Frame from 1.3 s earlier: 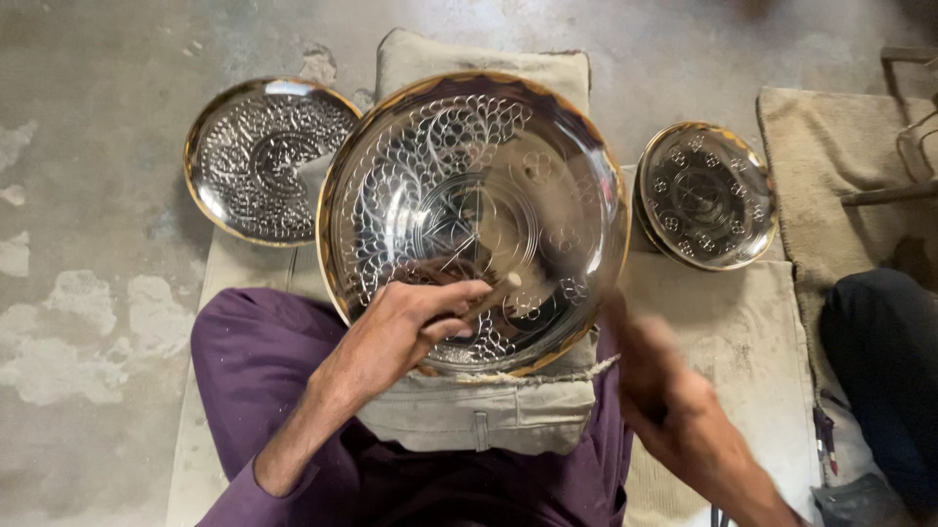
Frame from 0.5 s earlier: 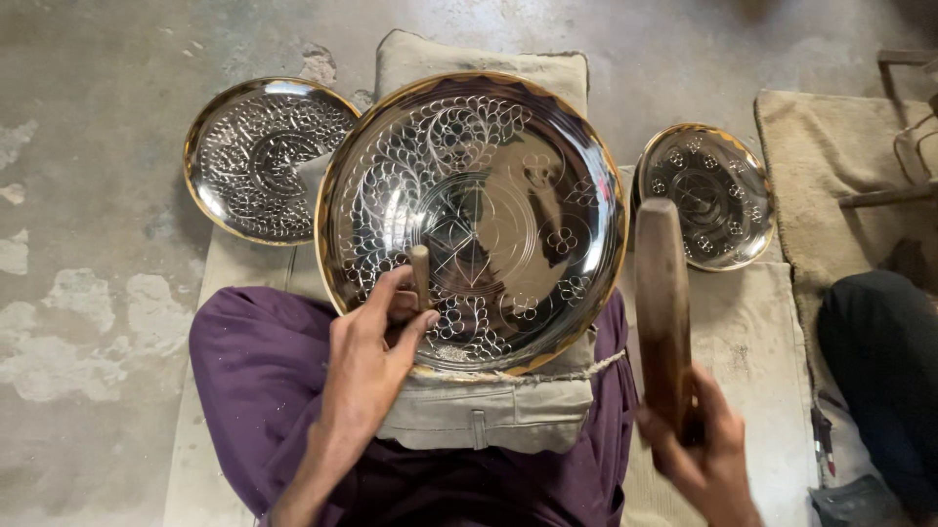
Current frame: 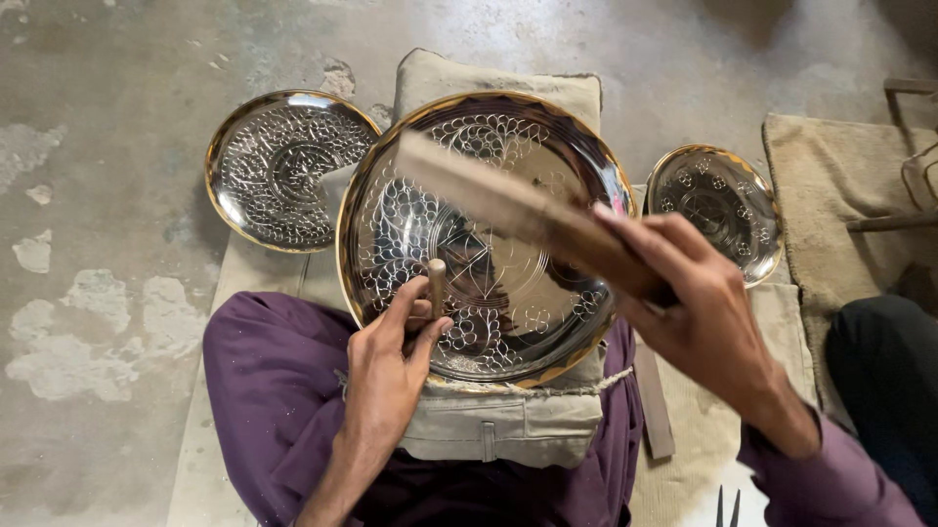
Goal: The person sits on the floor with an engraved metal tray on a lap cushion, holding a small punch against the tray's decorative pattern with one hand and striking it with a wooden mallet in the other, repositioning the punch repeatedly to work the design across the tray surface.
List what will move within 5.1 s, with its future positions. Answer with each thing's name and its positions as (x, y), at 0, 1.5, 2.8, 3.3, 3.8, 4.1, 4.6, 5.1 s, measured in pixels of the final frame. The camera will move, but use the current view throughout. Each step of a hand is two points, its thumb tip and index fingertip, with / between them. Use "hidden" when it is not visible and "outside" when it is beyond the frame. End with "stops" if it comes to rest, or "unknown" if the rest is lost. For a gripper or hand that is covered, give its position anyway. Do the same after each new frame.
long wooden mallet: (531, 214) (620, 329) (629, 383) (527, 269) (483, 214) (506, 219) (567, 297) (610, 363)
small metal punch: (437, 290) (511, 320) (458, 295) (427, 301) (427, 300) (443, 296) (485, 308) (513, 327)
left hand: (447, 323)/(432, 281) (482, 352)/(510, 312) (453, 331)/(455, 292) (449, 329)/(423, 290) (450, 332)/(426, 301) (457, 330)/(444, 290) (471, 340)/(483, 296) (480, 355)/(507, 317)
right hand: (616, 291)/(611, 208) (604, 412)/(647, 361) (618, 469)/(653, 411) (621, 329)/(602, 259) (593, 256)/(555, 183) (605, 275)/(568, 208) (637, 361)/(618, 287) (633, 447)/(652, 371)

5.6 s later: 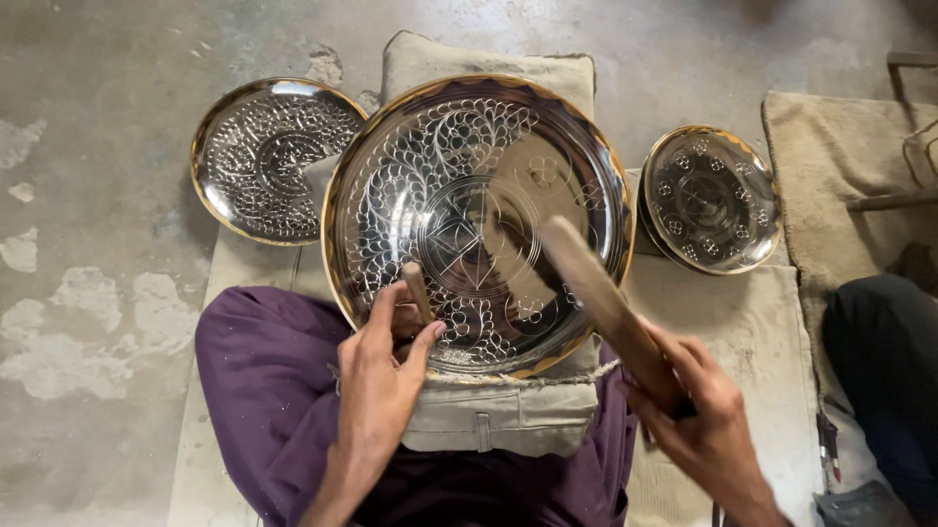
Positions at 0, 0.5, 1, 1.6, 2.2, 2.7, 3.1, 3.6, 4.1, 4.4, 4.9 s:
long wooden mallet: (616, 315) (498, 217) (485, 212) (552, 251) (676, 372) (641, 393) (676, 314) (544, 254) (521, 222) (507, 196) (597, 218)
small metal punch: (419, 293) (414, 294) (404, 300) (461, 282) (521, 337) (517, 326) (498, 302) (427, 295) (422, 305) (436, 297) (470, 291)
left hand: (436, 327)/(413, 290) (436, 322)/(399, 287) (434, 323)/(390, 291) (472, 323)/(469, 275) (477, 350)/(524, 322) (485, 349)/(516, 307) (468, 335)/(492, 297) (450, 325)/(423, 288) (448, 327)/(420, 300) (455, 332)/(435, 292) (465, 330)/(464, 282)
right hand: (627, 395)/(644, 327) (607, 269)/(583, 195) (573, 236)/(518, 172) (620, 334)/(637, 269) (625, 417)/(673, 378) (618, 424)/(643, 363) (639, 377)/(658, 336) (618, 312)/(607, 247) (597, 235)/(550, 184) (618, 262)/(584, 180) (645, 317)/(648, 233)

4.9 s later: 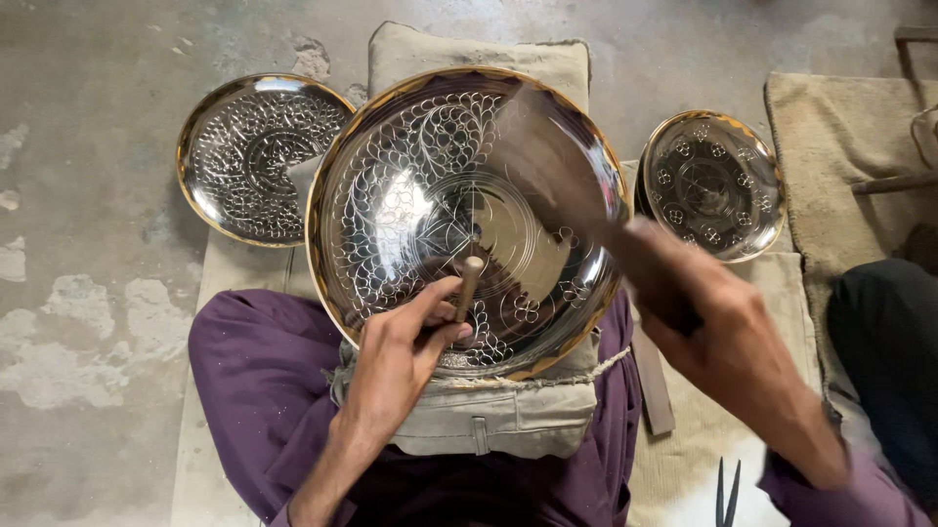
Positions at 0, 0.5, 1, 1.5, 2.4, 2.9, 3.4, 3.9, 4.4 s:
long wooden mallet: (594, 212) (620, 352) (597, 407) (613, 434) (677, 404) (630, 336) (593, 352) (575, 287) (560, 256)
small metal punch: (466, 288) (510, 316) (517, 341) (519, 359) (481, 277) (523, 337) (518, 342) (481, 293) (450, 285)
left hand: (462, 328)/(460, 279) (471, 353)/(498, 307) (474, 359)/(514, 327) (478, 368)/(521, 345) (474, 320)/(487, 276) (489, 351)/(530, 320) (479, 349)/(516, 327) (454, 324)/(482, 280) (457, 318)/(448, 280)
right hand: (645, 312)/(647, 228) (640, 426)/(651, 354) (586, 483)/(619, 424) (569, 494)/(626, 462) (619, 470)/(666, 424) (624, 402)/(662, 358) (612, 402)/(631, 362) (641, 334)/(636, 286) (639, 293)/(597, 231)

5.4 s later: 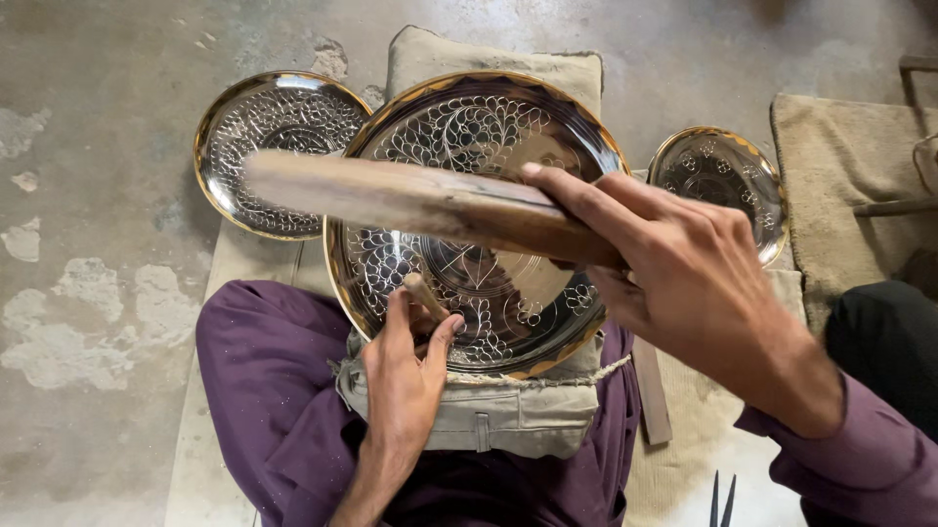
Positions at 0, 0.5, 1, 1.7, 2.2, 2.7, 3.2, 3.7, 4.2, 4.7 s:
long wooden mallet: (462, 208) (525, 197) (622, 218) (698, 372) (623, 464) (585, 429) (685, 394) (639, 352) (639, 367) (662, 292)
small metal punch: (427, 297) (452, 287) (483, 294) (519, 327) (523, 342) (518, 354) (511, 308) (530, 343) (530, 333) (497, 292)
left hand: (455, 319)/(428, 294) (467, 326)/(448, 281) (473, 333)/(482, 286) (486, 349)/(518, 314) (482, 361)/(519, 330) (472, 369)/(514, 344) (485, 338)/(515, 295) (488, 354)/(532, 332) (487, 342)/(526, 319) (473, 324)/(491, 284)
right hand: (594, 245)/(547, 184) (626, 268)/(604, 188) (644, 310)/(663, 230) (627, 431)/(655, 393) (604, 479)/(623, 437) (573, 498)/(610, 452) (628, 463)/(700, 426) (633, 412)/(667, 376) (625, 410)/(658, 375) (644, 336)/(663, 282)

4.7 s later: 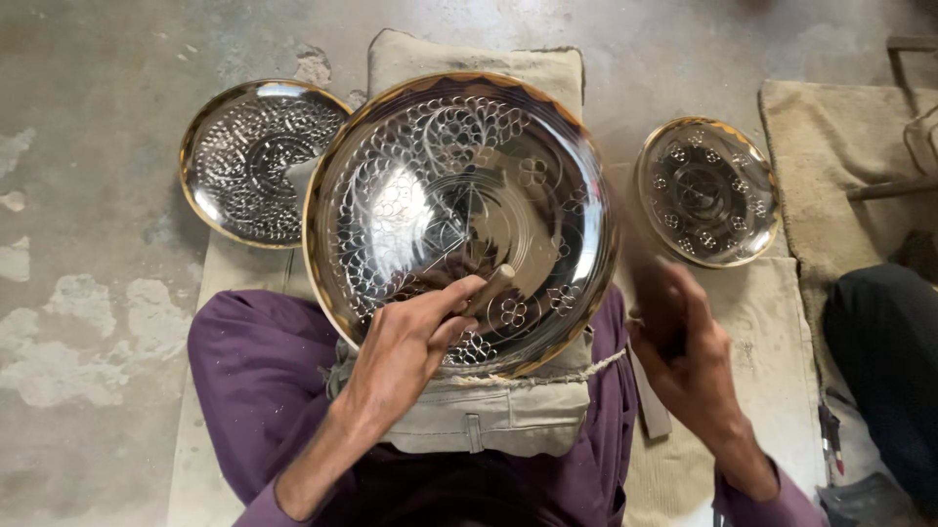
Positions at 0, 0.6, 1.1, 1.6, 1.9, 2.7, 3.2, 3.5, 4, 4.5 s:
long wooden mallet: (654, 285) (568, 169) (489, 233) (439, 196) (516, 243) (556, 223) (580, 300) (607, 313) (650, 370) (657, 379)
small metal punch: (488, 291) (457, 284) (418, 298) (424, 296) (435, 293) (475, 288) (501, 310) (508, 313) (514, 322) (501, 307)
left hand: (465, 324)/(483, 283) (457, 322)/(452, 276) (445, 318)/(421, 301) (452, 320)/(425, 298) (455, 319)/(435, 287) (468, 329)/(469, 279) (481, 343)/(502, 295) (485, 341)/(509, 294) (485, 352)/(511, 306) (473, 336)/(512, 301)
right hand: (638, 329)/(654, 275) (598, 272)/(612, 192) (593, 260)/(560, 207) (576, 243)/(533, 164) (601, 242)/(552, 187) (630, 282)/(606, 224) (650, 350)/(643, 310) (646, 375)/(655, 332) (631, 398)/(643, 370) (643, 416)/(658, 395)

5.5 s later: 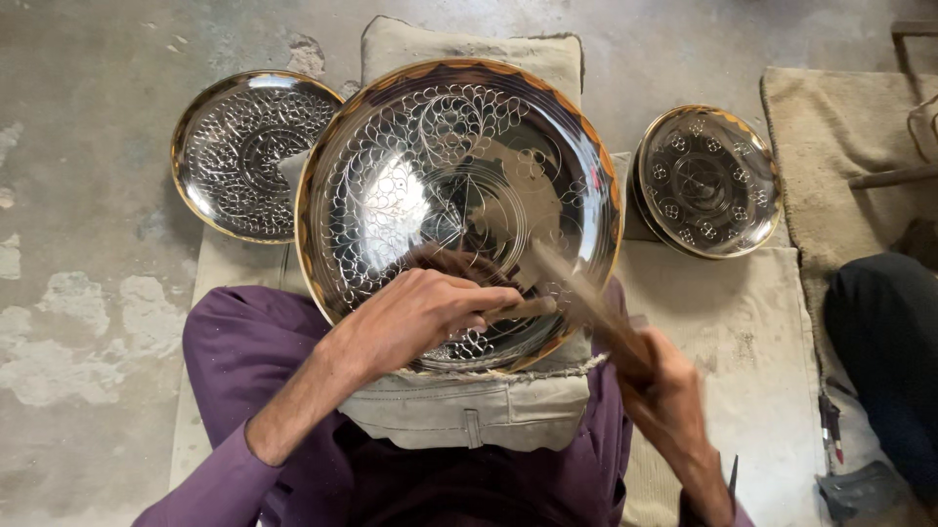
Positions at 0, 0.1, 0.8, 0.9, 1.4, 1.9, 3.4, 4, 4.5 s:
long wooden mallet: (598, 312) (605, 292) (500, 236) (475, 197) (455, 212) (464, 240) (541, 231) (667, 191) (624, 261)
small metal punch: (522, 309) (517, 306) (444, 280) (433, 274) (420, 285) (423, 289) (479, 272) (493, 283) (470, 265)
left hand: (484, 329)/(522, 295) (484, 326)/(516, 289) (444, 297)/(437, 269) (447, 308)/(434, 270) (450, 304)/(423, 284) (452, 308)/(423, 288) (473, 311)/(475, 261) (480, 319)/(495, 269) (460, 292)/(475, 250)
right hand: (616, 368)/(618, 344) (624, 356)/(637, 337) (604, 253)/(562, 208) (585, 222)/(557, 175) (582, 229)/(528, 171) (571, 210)/(505, 184) (637, 272)/(625, 233) (627, 310)/(638, 276) (650, 338)/(663, 293)

